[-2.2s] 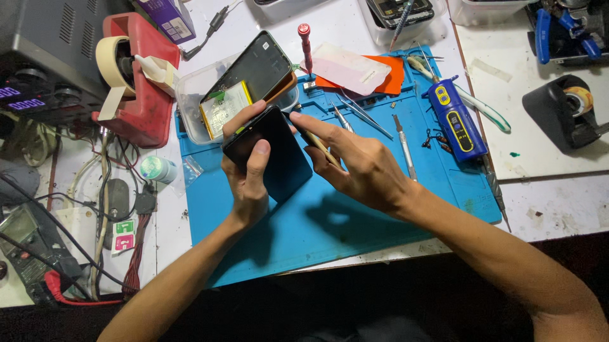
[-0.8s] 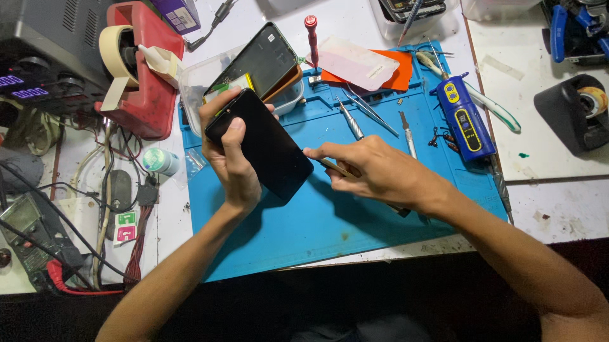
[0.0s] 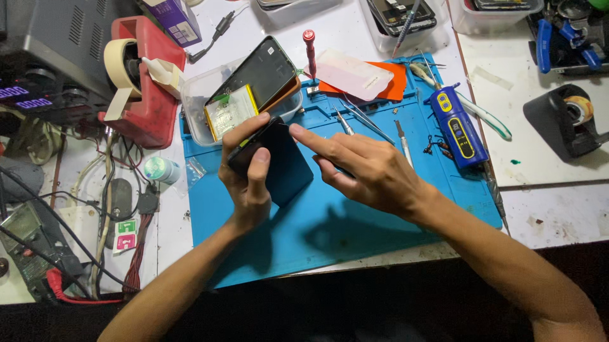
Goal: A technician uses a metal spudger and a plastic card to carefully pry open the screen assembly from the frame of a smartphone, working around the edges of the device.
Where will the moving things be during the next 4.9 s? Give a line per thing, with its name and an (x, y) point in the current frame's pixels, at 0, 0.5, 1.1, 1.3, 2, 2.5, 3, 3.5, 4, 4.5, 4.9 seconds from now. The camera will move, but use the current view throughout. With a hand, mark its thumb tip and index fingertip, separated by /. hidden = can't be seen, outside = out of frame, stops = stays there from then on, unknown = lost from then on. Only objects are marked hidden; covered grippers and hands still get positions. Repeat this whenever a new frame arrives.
black smartphone: (279, 161) (279, 163) (279, 163) (278, 162) (269, 160) (267, 159) (266, 156) (266, 156) (295, 204) (309, 244) (321, 243)
cream utility knife with metal blade: (341, 168) (340, 167) (338, 167) (334, 169) (334, 173) (343, 175) (351, 180) (358, 169) (349, 160) (340, 147) (340, 147)
left hand: (263, 153)/(261, 122) (263, 152)/(264, 122) (262, 151)/(263, 121) (259, 149)/(261, 121) (245, 137)/(247, 109) (243, 129)/(246, 100) (237, 123)/(240, 95) (240, 124)/(242, 95) (321, 220)/(336, 191) (303, 275)/(359, 268) (330, 253)/(372, 272)
right hand: (320, 159)/(298, 134) (317, 156)/(302, 128) (317, 158)/(300, 128) (310, 161)/(297, 130) (318, 166)/(293, 141) (330, 177)/(298, 150) (346, 191)/(320, 179) (346, 175)/(317, 143) (339, 144)/(320, 125) (254, 135)/(237, 116) (209, 132)/(199, 110)

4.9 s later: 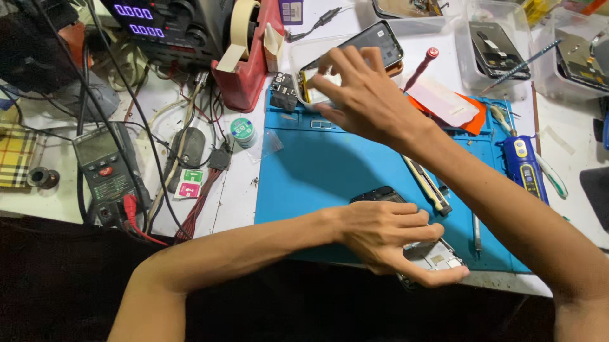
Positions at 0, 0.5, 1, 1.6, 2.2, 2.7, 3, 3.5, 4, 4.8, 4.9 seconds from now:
black smartphone: (411, 239) (413, 242) (413, 241) (416, 207) (394, 152) (393, 153) (394, 155) (398, 155) (396, 151) (391, 151) (390, 151)
small thin pry card: hidden hidden hidden (401, 113) (424, 114) (421, 123) (424, 122) (422, 125) (416, 130) (402, 150) (402, 150)
left hand: (421, 251)/(462, 277) (417, 251)/(461, 285) (413, 254)/(460, 284) (416, 216)/(448, 199) (399, 137)/(397, 98) (390, 148)/(391, 112) (393, 148)/(394, 117) (397, 147)/(403, 119) (392, 143)/(398, 117) (389, 129)/(394, 104) (388, 130)/(393, 104)
right hand: (313, 108)/(317, 85) (290, 109)/(304, 123) (294, 107)/(295, 121) (403, 112)/(411, 107) (429, 121)/(428, 108) (426, 128)/(426, 119) (429, 127)/(429, 118) (427, 130)/(426, 123) (419, 136)/(419, 129) (404, 153)/(403, 155) (402, 154)/(402, 158)

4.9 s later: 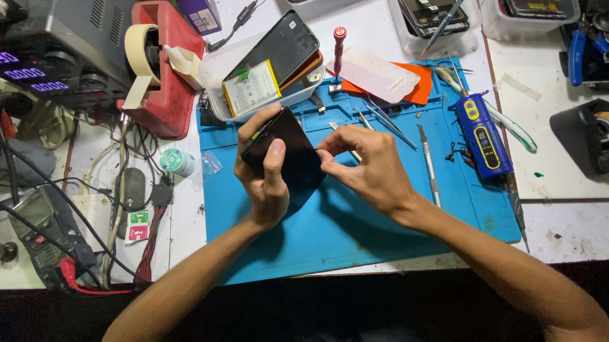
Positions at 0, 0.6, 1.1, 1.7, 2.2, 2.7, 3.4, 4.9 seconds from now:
small thin pry card: (316, 149) (322, 162) (335, 127) (310, 122) (312, 123) (312, 123) (313, 135) (324, 169)
left hand: (277, 139)/(278, 107) (267, 134)/(268, 104) (277, 136)/(278, 104) (289, 152)/(290, 124) (295, 158)/(293, 127) (293, 158)/(293, 128) (286, 151)/(284, 120) (261, 123)/(260, 94)
right hand: (318, 153)/(319, 157) (323, 164)/(325, 168) (335, 132)/(335, 129) (317, 125)/(311, 118) (317, 126)/(319, 123) (317, 127)/(319, 123) (316, 141)/(318, 140) (323, 169)/(327, 174)

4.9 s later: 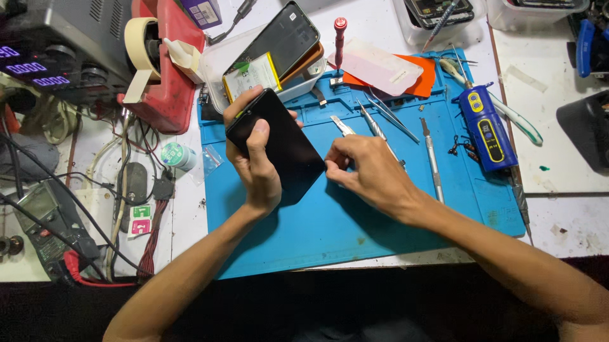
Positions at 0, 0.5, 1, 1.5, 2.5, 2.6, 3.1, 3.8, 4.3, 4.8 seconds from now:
black smartphone: (280, 147) (290, 155) (297, 155) (307, 169) (308, 176) (309, 175) (288, 153) (310, 184) (296, 116) (293, 153)
small thin pry card: (325, 164) (326, 113) (316, 116) (322, 111) (321, 123) (322, 125) (345, 97) hidden hidden (310, 124)
left hand: (261, 118)/(260, 88) (281, 141)/(279, 110) (296, 151)/(297, 115) (275, 122)/(327, 110) (278, 138)/(323, 125) (279, 140)/(325, 124) (233, 134)/(286, 102) (315, 133)/(324, 148) (205, 110)/(250, 75) (247, 134)/(276, 125)
right hand: (324, 164)/(329, 169) (332, 119)/(330, 111) (323, 116)/(323, 112) (341, 111)/(333, 104) (327, 122)/(328, 119) (331, 124)/(333, 121) (351, 98)/(351, 94) (321, 155)/(318, 153) (348, 103)/(343, 97) (314, 128)/(315, 118)

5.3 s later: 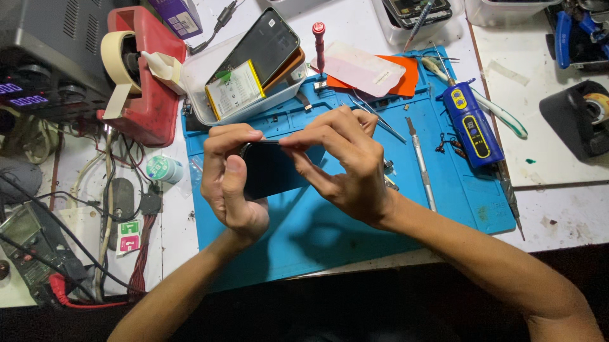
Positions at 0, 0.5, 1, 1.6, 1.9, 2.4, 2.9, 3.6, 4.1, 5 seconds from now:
black smartphone: (278, 168) (278, 171) (274, 172) (275, 170) (271, 169) (269, 164) (271, 159) (281, 166) (272, 168) (262, 173)
small thin pry card: (279, 143) (276, 145) (275, 146) (277, 144) (284, 143) (298, 139) (322, 140) (345, 147) (288, 140) (270, 142)
left hand: (234, 162)/(254, 140) (235, 165)/(255, 143) (237, 168)/(255, 147) (232, 164)/(253, 144) (229, 162)/(250, 142) (221, 150)/(246, 131) (214, 141)/(240, 124) (225, 148)/(248, 134) (225, 161)/(245, 142) (224, 167)/(243, 144)
right hand: (290, 150)/(286, 139) (286, 148)/(286, 141) (281, 149)/(284, 145) (283, 148)/(284, 145) (289, 147)/(290, 143) (309, 142)/(302, 142) (326, 141)/(328, 145) (349, 150)/(352, 149) (297, 141)/(293, 140) (279, 152)/(276, 142)

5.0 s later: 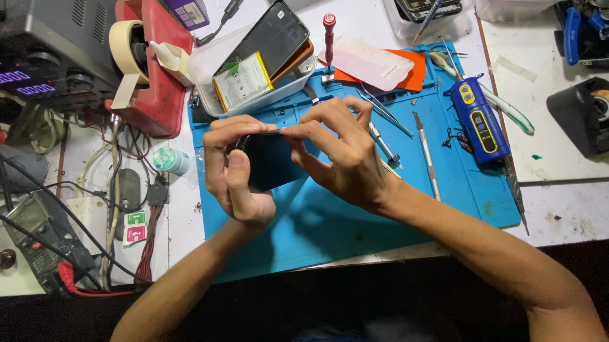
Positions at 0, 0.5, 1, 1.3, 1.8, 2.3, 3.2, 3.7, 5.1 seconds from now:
black smartphone: (274, 161) (271, 151) (268, 141) (274, 143) (285, 158) (279, 159) (278, 161) (277, 162) (278, 152)
small thin pry card: (281, 132) (289, 125) (314, 130) (326, 130) (302, 135) (295, 135) (294, 136) (293, 139) (322, 120)
left hand: (237, 155)/(256, 133) (225, 144)/(252, 119) (215, 127)/(240, 103) (218, 126)/(246, 109) (235, 149)/(263, 131) (234, 153)/(263, 133) (237, 158)/(266, 136) (236, 158)/(265, 137) (226, 136)/(253, 118)
right hand: (289, 142)/(287, 131) (298, 125)/(291, 128) (319, 131)/(318, 132) (328, 129)/(337, 130) (307, 137)/(303, 132) (305, 137)/(300, 134) (304, 138)/(297, 135) (308, 139)/(299, 140) (328, 126)/(331, 127)

